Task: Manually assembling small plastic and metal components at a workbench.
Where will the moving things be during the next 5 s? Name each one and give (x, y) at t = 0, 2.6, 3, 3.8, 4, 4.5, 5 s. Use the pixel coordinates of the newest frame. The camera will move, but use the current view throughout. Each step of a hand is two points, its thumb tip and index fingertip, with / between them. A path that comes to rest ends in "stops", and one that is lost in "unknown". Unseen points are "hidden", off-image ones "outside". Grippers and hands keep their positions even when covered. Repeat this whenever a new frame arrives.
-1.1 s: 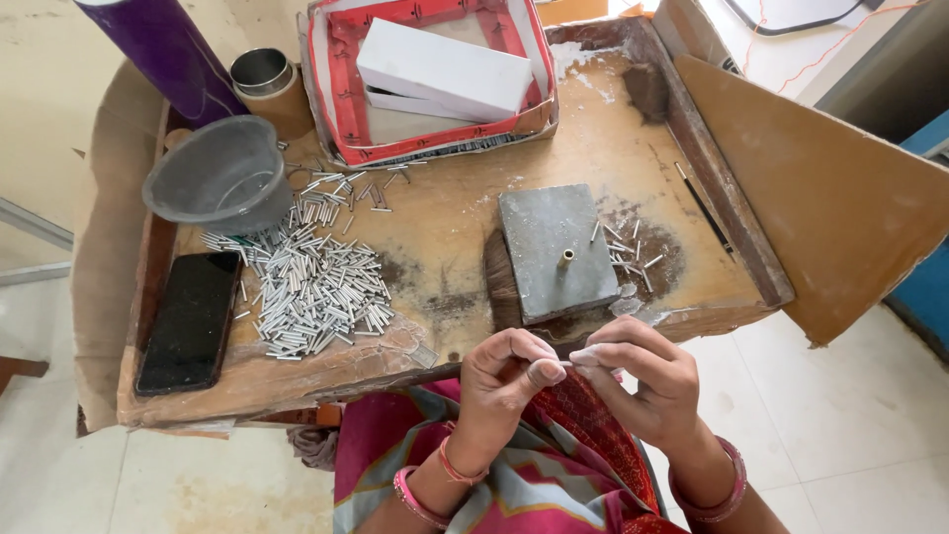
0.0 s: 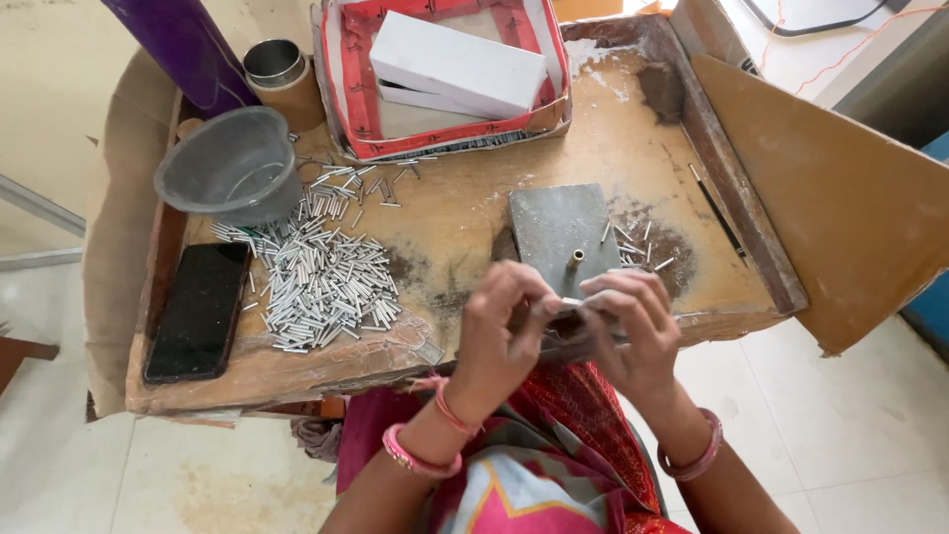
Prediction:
left hand: (555, 300)/(542, 299) (522, 261)/(530, 264) (444, 231)/(466, 217) (469, 227)/(494, 219) (466, 226)/(493, 220) (487, 231)/(507, 222) (582, 332)/(503, 241)

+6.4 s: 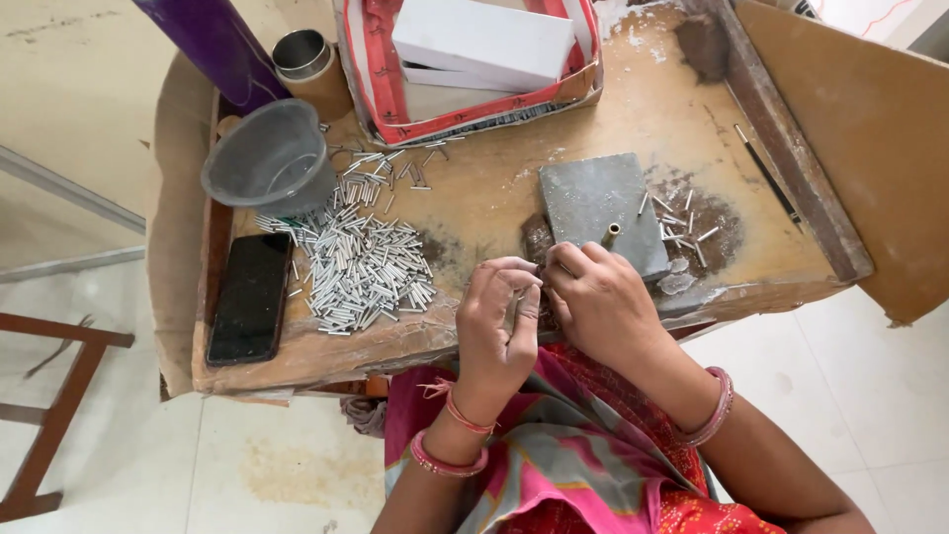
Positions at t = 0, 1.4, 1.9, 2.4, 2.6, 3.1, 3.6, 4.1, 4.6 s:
small silver tube: hidden hidden hidden hidden hidden hidden (594, 316) (601, 329) (607, 342)
small translucent paper piece: hidden hidden (589, 333) (583, 335) (587, 330) (590, 321) (600, 307) (601, 327) (624, 332)
left hand: (532, 286)/(533, 281) (520, 283)/(508, 226) (576, 339)/(587, 327) (568, 338)/(564, 338) (494, 326)/(499, 310) (432, 291)/(435, 271) (582, 326)/(587, 311) (586, 351)/(595, 334) (602, 350)/(585, 345)
right hand: (555, 297)/(550, 275) (567, 342)/(568, 328) (598, 337)/(587, 333) (592, 344)/(598, 331) (586, 335)/(591, 325) (591, 325)/(594, 316) (613, 311)/(602, 313) (618, 351)/(608, 336) (633, 346)/(628, 337)

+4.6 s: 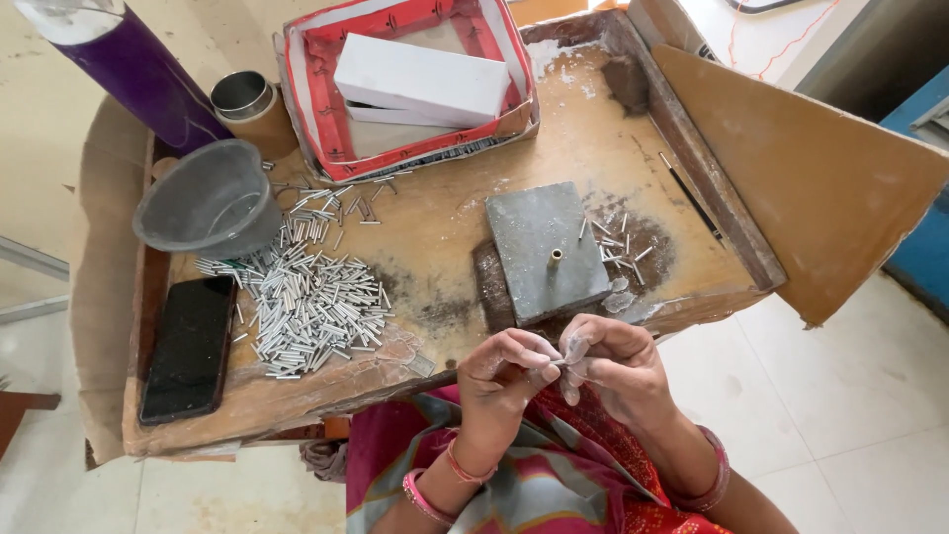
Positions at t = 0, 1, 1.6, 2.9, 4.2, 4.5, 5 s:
small silver tube: (559, 362) (561, 359) (567, 364) (583, 278) hidden hidden hidden
left hand: (555, 371)/(538, 367) (555, 365)/(543, 362) (562, 371)/(548, 365) (536, 310)/(480, 246) (483, 319)/(482, 307) (505, 336)/(508, 310) (520, 337)/(519, 343)
right hand: (584, 364)/(577, 356) (581, 366)/(575, 344) (579, 368)/(584, 353) (596, 282)/(603, 273) (501, 310)/(500, 295) (534, 333)/(528, 328) (531, 350)/(539, 332)

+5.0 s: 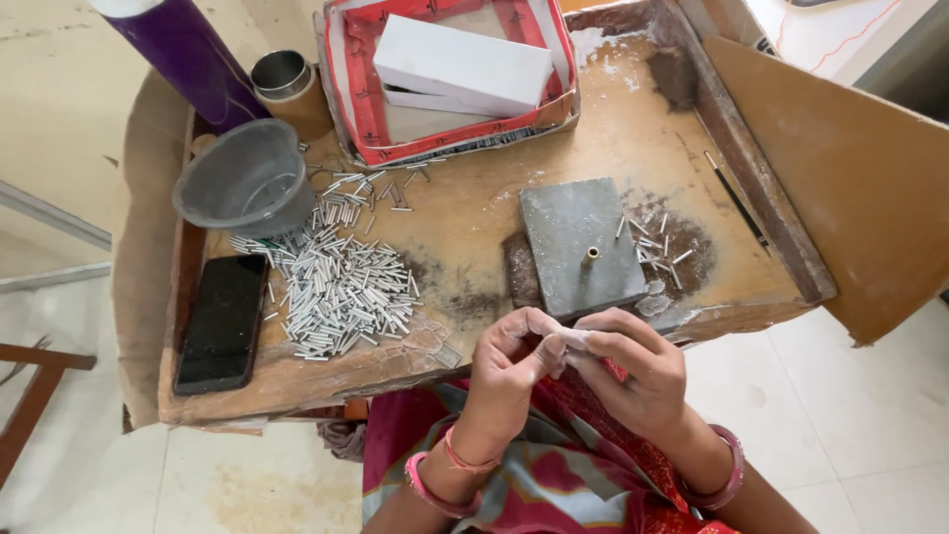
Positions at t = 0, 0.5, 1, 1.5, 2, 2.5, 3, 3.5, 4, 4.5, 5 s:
small silver tube: hidden hidden (585, 332) (597, 343) (609, 353) (609, 350) (612, 349) (611, 354) (612, 358) (606, 359) (595, 342)
small translucent paper piece: (572, 338) (574, 339) (596, 320) (593, 334) (631, 347) (623, 345) (629, 348) hidden hidden hidden hidden
left hand: (563, 337)/(562, 343) (407, 314)/(420, 296) (566, 332)/(575, 322) (584, 357)/(592, 341) (602, 362)/(594, 356) (603, 359)/(587, 355) (604, 355)/(591, 351) (608, 359)/(595, 357) (603, 358)/(593, 363) (606, 361)/(592, 363) (591, 342)/(578, 351)
right hand: (574, 352)/(584, 334) (582, 346)/(577, 336) (601, 334)/(593, 330) (609, 348)/(595, 340) (635, 361)/(633, 357) (627, 359)/(626, 349) (635, 359)/(631, 342) (625, 360)/(626, 345) (628, 361)/(632, 354) (617, 362)/(626, 355) (603, 356)/(610, 346)

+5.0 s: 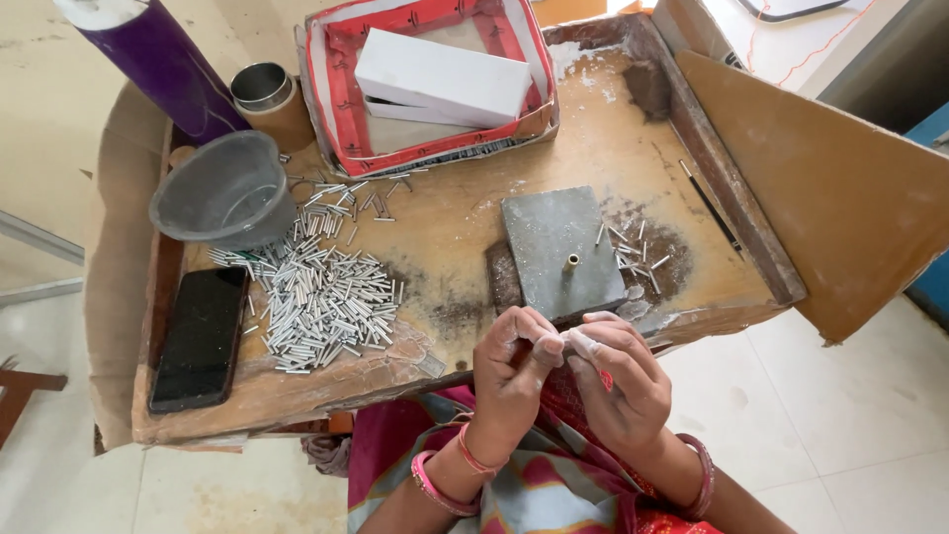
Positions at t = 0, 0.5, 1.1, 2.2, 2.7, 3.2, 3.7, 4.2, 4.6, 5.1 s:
small silver tube: hidden hidden hidden hidden hidden hidden hidden (564, 358) (586, 371) (586, 364)
small translucent paper piece: hidden hidden hidden (550, 348) (549, 347) (550, 343) (575, 334) (585, 361) (605, 360) (600, 361)
left hand: (561, 340)/(549, 350) (558, 359)/(506, 285) (493, 345)/(490, 286) (533, 360)/(532, 356) (454, 311)/(456, 301) (475, 326)/(481, 315) (561, 355)/(566, 342) (565, 380)/(575, 372) (580, 378)/(567, 372) (584, 374)/(570, 369)
right hand: (573, 352)/(579, 342) (607, 268)/(618, 259) (521, 321)/(517, 304) (544, 374)/(548, 344) (551, 352)/(556, 345) (550, 349)/(555, 337) (588, 341)/(579, 340) (595, 383)/(593, 370) (614, 378)/(609, 366) (606, 372)/(607, 365)

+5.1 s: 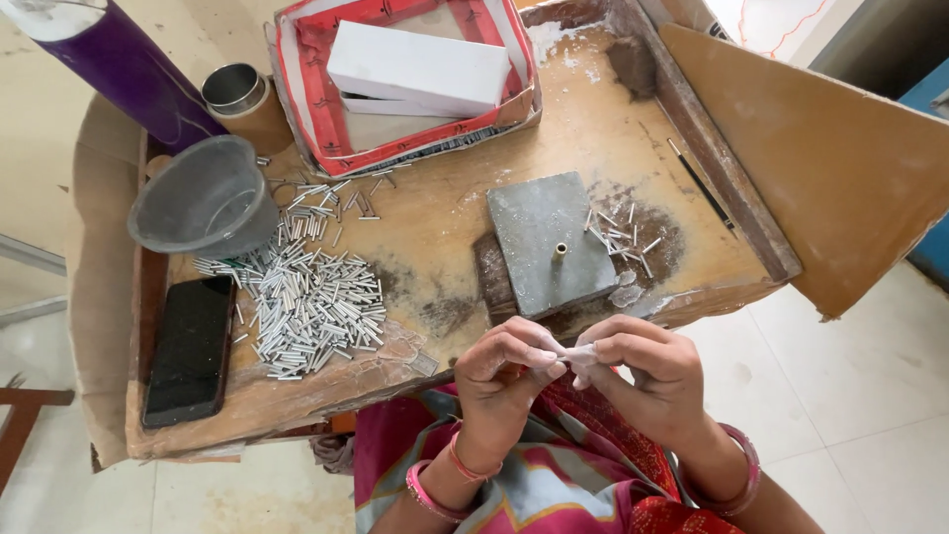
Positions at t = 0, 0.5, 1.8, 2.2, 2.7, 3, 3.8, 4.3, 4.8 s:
small silver tube: (565, 357) (564, 357) (548, 336) hidden hidden hidden hidden hidden hidden
small translucent paper piece: hidden hidden hidden hidden hidden hidden (518, 312) (509, 341) (521, 346)
left hand: (563, 367)/(548, 364) (561, 367)/(549, 363) (553, 348)/(536, 355) (483, 266)/(467, 229) (455, 247)/(475, 232) (458, 266)/(466, 262) (495, 329)/(489, 302) (502, 347)/(499, 350) (368, 327)/(372, 311)
right hand: (586, 364)/(586, 357) (583, 365)/(583, 346) (561, 353)/(561, 342) (591, 267)/(605, 251) (498, 324)/(492, 311) (496, 310)/(488, 292) (529, 320)/(525, 308) (517, 361)/(521, 339) (522, 352)/(526, 340)

